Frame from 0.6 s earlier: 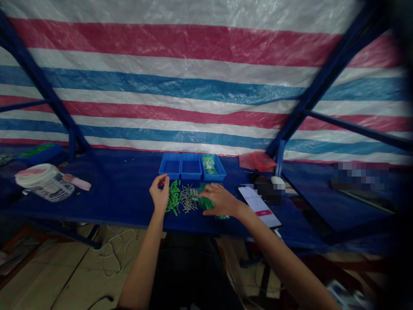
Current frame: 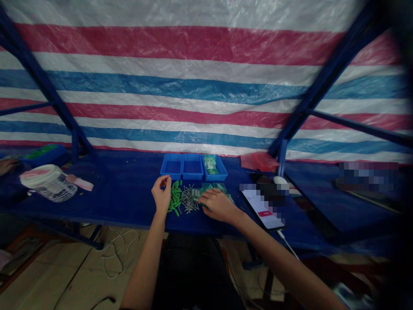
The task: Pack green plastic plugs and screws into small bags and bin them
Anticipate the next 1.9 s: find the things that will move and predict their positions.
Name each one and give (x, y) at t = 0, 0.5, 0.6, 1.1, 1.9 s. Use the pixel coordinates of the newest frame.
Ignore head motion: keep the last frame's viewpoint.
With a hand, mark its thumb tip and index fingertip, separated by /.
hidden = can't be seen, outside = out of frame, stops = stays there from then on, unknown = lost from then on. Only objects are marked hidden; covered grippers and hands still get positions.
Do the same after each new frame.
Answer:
small green plastic bag of plugs and screws: (206, 200) (202, 188) (206, 177) (209, 164) (205, 167)
left hand: (169, 178)/(170, 177) (173, 176)/(173, 175) (179, 172)/(179, 171) (204, 168)/(203, 171) (199, 170)/(199, 167)
right hand: (205, 206)/(201, 204) (208, 181)/(204, 179) (211, 170)/(210, 167) (215, 163)/(217, 162) (215, 163)/(210, 164)

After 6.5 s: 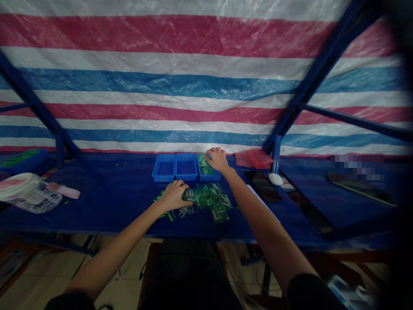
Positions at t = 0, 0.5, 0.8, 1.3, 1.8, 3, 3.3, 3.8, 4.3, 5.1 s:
small green plastic bag of plugs and screws: (190, 195) (189, 193) (194, 183) (199, 172) (202, 172) (205, 170) stops
left hand: (193, 204)/(190, 189) (192, 203)/(190, 186) (196, 194)/(194, 176) (202, 181)/(197, 164) (198, 182)/(197, 168) (195, 176)/(195, 172) (196, 176)/(195, 173) (196, 177)/(196, 174) (198, 181)/(197, 179) (197, 185)/(198, 185)
right hand: (207, 156)/(205, 155) (203, 154)/(203, 152) (204, 152)/(204, 151) (206, 171)/(205, 171) (204, 172)/(205, 172) (212, 168)/(211, 166) (207, 170)/(206, 169) (202, 172)/(202, 173) (213, 167)/(213, 166) (216, 165)/(214, 164)

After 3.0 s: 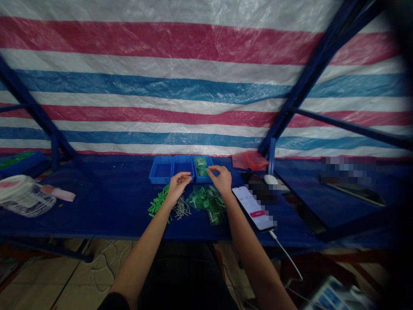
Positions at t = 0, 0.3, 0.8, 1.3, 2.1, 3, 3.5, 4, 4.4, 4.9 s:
small green plastic bag of plugs and screws: hidden hidden hidden hidden (198, 192) (198, 188) (195, 177) (193, 174) (192, 171) (199, 167)
left hand: (192, 177)/(191, 173) (192, 178)/(192, 175) (193, 179)/(192, 175) (195, 183)/(194, 180) (193, 187)/(194, 187) (194, 184)/(194, 185) (188, 175)/(187, 175) (186, 173)/(186, 172) (187, 174)/(186, 172) (188, 176)/(188, 170)
right hand: (208, 169)/(207, 168) (204, 172)/(203, 171) (199, 174)/(199, 175) (210, 168)/(210, 167) (212, 166)/(211, 165) (212, 166)/(210, 166) (200, 172)/(200, 171) (202, 171)/(201, 175) (200, 173)/(198, 171) (207, 168)/(206, 165)

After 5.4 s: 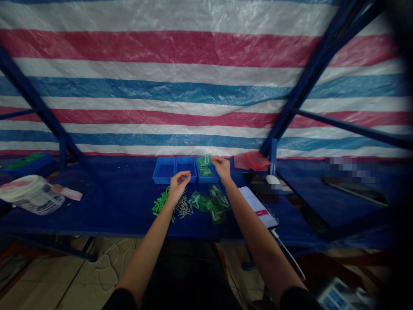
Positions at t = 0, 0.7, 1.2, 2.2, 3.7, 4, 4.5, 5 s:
small green plastic bag of plugs and screws: hidden (215, 191) (215, 192) (211, 185) (197, 177) (197, 176) (207, 171) (206, 171)
right hand: (211, 161)/(210, 158) (210, 160)/(208, 158) (217, 185)/(221, 182) (213, 185)/(215, 182) (203, 173)/(201, 171) (202, 175)/(202, 172) (215, 169)/(214, 167) (212, 170)/(210, 168)

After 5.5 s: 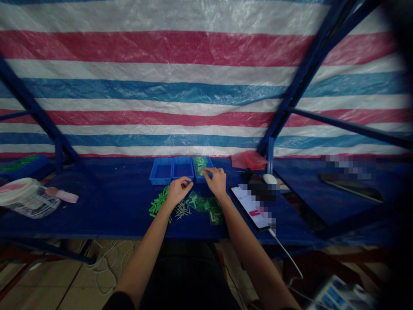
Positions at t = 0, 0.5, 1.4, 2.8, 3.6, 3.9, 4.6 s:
small green plastic bag of plugs and screws: (193, 199) (194, 201) (191, 185) (192, 171) (215, 157) (205, 161) (201, 162)
left hand: (193, 183)/(192, 182) (195, 194)/(194, 189) (188, 177)/(188, 174) stops
right hand: (205, 172)/(204, 169) (216, 175)/(213, 167) (209, 173)/(206, 169) (198, 176)/(198, 173) (220, 157)/(218, 157) (212, 159)/(210, 159) (220, 186)/(217, 181)

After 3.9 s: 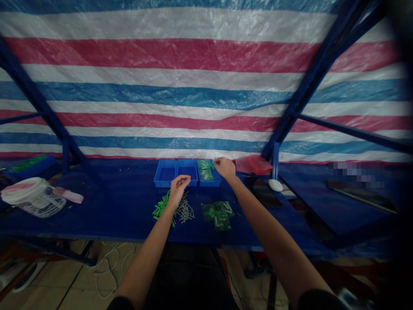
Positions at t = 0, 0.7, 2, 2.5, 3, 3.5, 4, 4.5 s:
small green plastic bag of plugs and screws: (207, 210) (207, 210) (207, 210) (207, 208) (202, 191) (199, 184) (200, 180) (202, 179)
left hand: (190, 179)/(191, 177) (190, 179)/(191, 177) (208, 215)/(206, 204) (206, 209)/(204, 203) (200, 190)/(199, 186) (196, 183)/(193, 182) (194, 184)/(195, 183) (194, 185)/(196, 181)
right hand: (216, 163)/(214, 163) (225, 191)/(222, 185) (251, 186)/(259, 179) (251, 187)/(259, 179) (216, 178)/(213, 174) (206, 183)/(205, 182) (208, 179)/(205, 180) (208, 179)/(207, 177)

